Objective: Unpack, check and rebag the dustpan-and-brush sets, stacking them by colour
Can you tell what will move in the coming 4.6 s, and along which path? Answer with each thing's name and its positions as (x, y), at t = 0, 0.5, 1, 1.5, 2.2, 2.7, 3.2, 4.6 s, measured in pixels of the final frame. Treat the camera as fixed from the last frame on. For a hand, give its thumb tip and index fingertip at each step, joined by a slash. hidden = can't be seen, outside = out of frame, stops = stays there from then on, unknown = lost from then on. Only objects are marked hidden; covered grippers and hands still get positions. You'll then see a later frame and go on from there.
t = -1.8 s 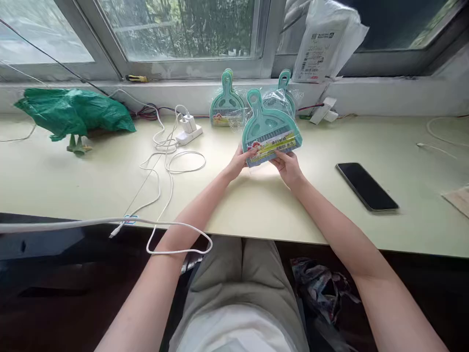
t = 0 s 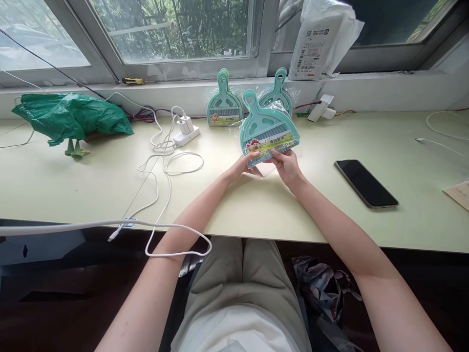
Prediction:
bagged teal dustpan-and-brush set: (267, 132) (266, 134) (267, 133) (266, 135) (262, 137) (262, 139) (261, 139) (259, 144)
left hand: (258, 150)/(266, 149) (252, 148)/(251, 140) (255, 149)/(253, 139) (257, 155)/(253, 142) (252, 154)/(251, 142) (251, 155)/(250, 144) (251, 155)/(249, 144) (249, 159)/(252, 150)

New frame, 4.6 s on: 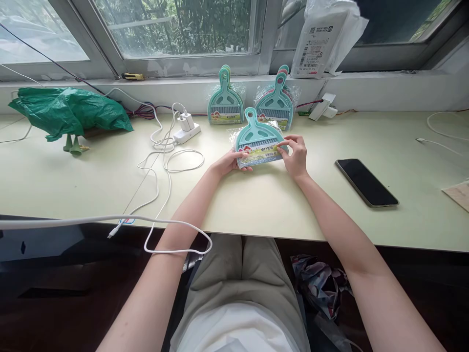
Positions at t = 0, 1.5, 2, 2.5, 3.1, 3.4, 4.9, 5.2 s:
bagged teal dustpan-and-brush set: (259, 142) (259, 142) (265, 138) (261, 136) (260, 136) (260, 137) (221, 110) (224, 107)
left hand: (249, 157)/(252, 148) (248, 155)/(251, 152) (247, 147)/(251, 143) (245, 147)/(246, 146) (241, 147)/(242, 145) (242, 147)/(242, 146) (207, 144)/(207, 137) (211, 144)/(215, 139)
right hand: (280, 147)/(278, 147) (275, 152)/(281, 135) (277, 153)/(280, 144) (275, 152)/(277, 144) (267, 157)/(275, 141) (267, 157)/(275, 138) (234, 127)/(238, 118) (238, 123)/(240, 114)

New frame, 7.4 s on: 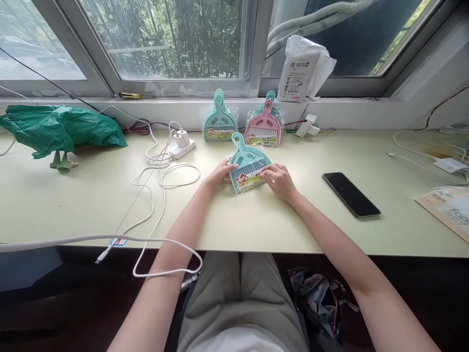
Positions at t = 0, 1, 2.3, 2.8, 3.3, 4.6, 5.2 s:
teal dustpan: (248, 167) (258, 164) (264, 162) (253, 169) (257, 176) (247, 179) (246, 179)
teal hand brush with blue bristles: (247, 163) (255, 161) (260, 158) (252, 167) (257, 175) (288, 181) (285, 183)
yellow printed label card: (252, 179) (268, 171) (273, 166) (290, 159) (309, 168) stops
clear plastic bag: (249, 170) (263, 165) (202, 168) stops
left hand: (239, 166)/(240, 160) (239, 167)/(243, 168) (238, 155)/(236, 149) (236, 161)/(240, 159) (242, 164)/(246, 167) (234, 165)/(235, 168) (231, 163)/(233, 167)
right hand: (262, 175)/(259, 178) (269, 168)/(274, 162) (274, 165)/(278, 160) (288, 163)/(283, 166) (302, 162)/(290, 161) (290, 162)/(288, 169) (288, 167)/(287, 172)

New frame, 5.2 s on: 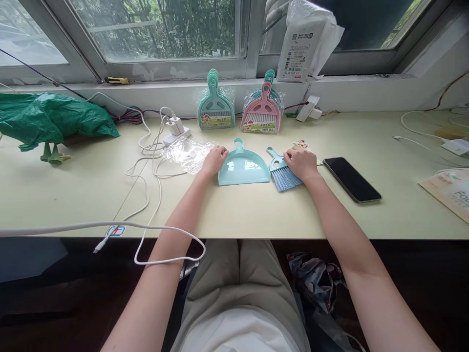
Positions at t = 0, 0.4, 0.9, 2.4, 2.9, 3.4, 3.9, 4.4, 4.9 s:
teal dustpan: (243, 167) (243, 167) (243, 167) (273, 176) (274, 175) (274, 175) (268, 173) (256, 159) (235, 145)
teal hand brush with blue bristles: (283, 170) (283, 169) (283, 169) (272, 173) (271, 173) (272, 172) (267, 169) (255, 157) (234, 144)
yellow printed label card: (302, 146) (302, 146) (302, 146) (302, 146) (302, 146) (302, 146) (302, 146) (302, 146) (275, 158)
left hand: (227, 151)/(229, 156) (221, 146)/(225, 151) (219, 145)/(223, 150) (257, 169)/(253, 177) (246, 166)/(253, 163) (244, 166)/(253, 167) (251, 153)/(248, 135) (247, 158)/(242, 152) (226, 148)/(225, 139)
right hand: (286, 154)/(285, 159) (296, 145)/(293, 153) (286, 152)/(290, 158) (269, 162)/(271, 161) (262, 168)/(264, 167) (262, 169)/(264, 168) (263, 160)/(268, 161) (286, 148)/(285, 146) (283, 161)/(277, 157)

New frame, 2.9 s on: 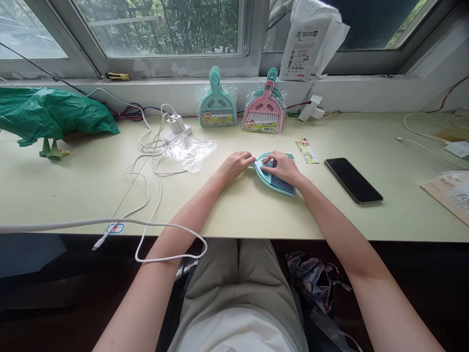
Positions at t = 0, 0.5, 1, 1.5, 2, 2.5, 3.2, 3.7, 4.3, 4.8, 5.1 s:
teal dustpan: (275, 175) (275, 175) (270, 172) (258, 158) (236, 144) (239, 145) (254, 154) (256, 155) (257, 155) (254, 154) (249, 157)
teal hand brush with blue bristles: (273, 172) (273, 172) (268, 168) (256, 156) (236, 143) (238, 144) (253, 152) (254, 149) (254, 149) (252, 148) (248, 151)
yellow printed label card: (306, 151) (306, 151) (306, 151) (306, 151) (277, 157) (282, 155) (278, 176) (264, 167) (269, 163) (264, 163) (254, 160)
left hand: (247, 165)/(254, 162) (245, 165)/(254, 166) (252, 152)/(250, 134) (248, 157)/(243, 151) (227, 147)/(227, 138) (230, 147)/(227, 137) (248, 155)/(245, 145) (251, 157)/(246, 146) (253, 162)/(247, 146) (249, 162)/(244, 146) (241, 165)/(243, 149)
right hand: (263, 167)/(265, 166) (263, 169)/(265, 167) (264, 159)/(269, 160) (288, 147)/(287, 146) (285, 161)/(278, 156) (292, 152)/(291, 143) (270, 160)/(273, 158) (270, 155)/(279, 155) (272, 154)/(279, 151) (274, 154)/(277, 154) (280, 143)/(289, 140)

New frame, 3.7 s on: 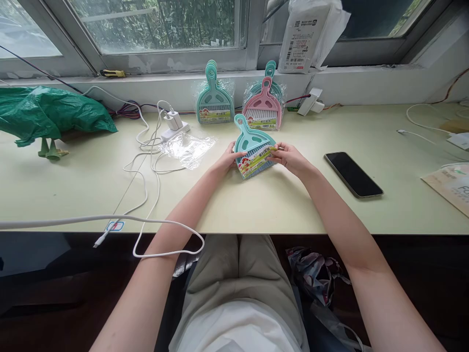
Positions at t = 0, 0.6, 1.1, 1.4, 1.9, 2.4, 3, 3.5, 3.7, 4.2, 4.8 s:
teal dustpan: (254, 151) (254, 151) (252, 150) (247, 154) (246, 154) (245, 149) stops
teal hand brush with blue bristles: (252, 145) (252, 144) (250, 144) (246, 147) (244, 147) (243, 142) (243, 140) stops
yellow printed label card: (257, 161) (263, 157) (258, 158) (248, 155) (235, 137) (230, 122) (225, 125) (231, 141) (232, 138) (233, 125) (228, 125)
bagged pink dustpan-and-brush set: (262, 108) (262, 108) (262, 108) (262, 108) (255, 101) (257, 95) (260, 102) (261, 104) (261, 102) stops
left hand: (249, 153)/(244, 142) (251, 157)/(245, 142) (247, 158)/(242, 142) (239, 161)/(241, 145) (237, 160)/(239, 146) (237, 155)/(238, 143) (236, 154)/(237, 140) (236, 156)/(235, 141) (236, 155)/(235, 142) stops
right hand: (268, 151)/(277, 150) (271, 149)/(277, 147) (273, 149)/(276, 150) (278, 139)/(288, 135) (272, 130)/(277, 126) (272, 119)/(280, 114) (277, 125)/(288, 114) (265, 134)/(260, 131) (261, 130)/(261, 125) (263, 126)/(263, 120) (272, 119)/(268, 122)

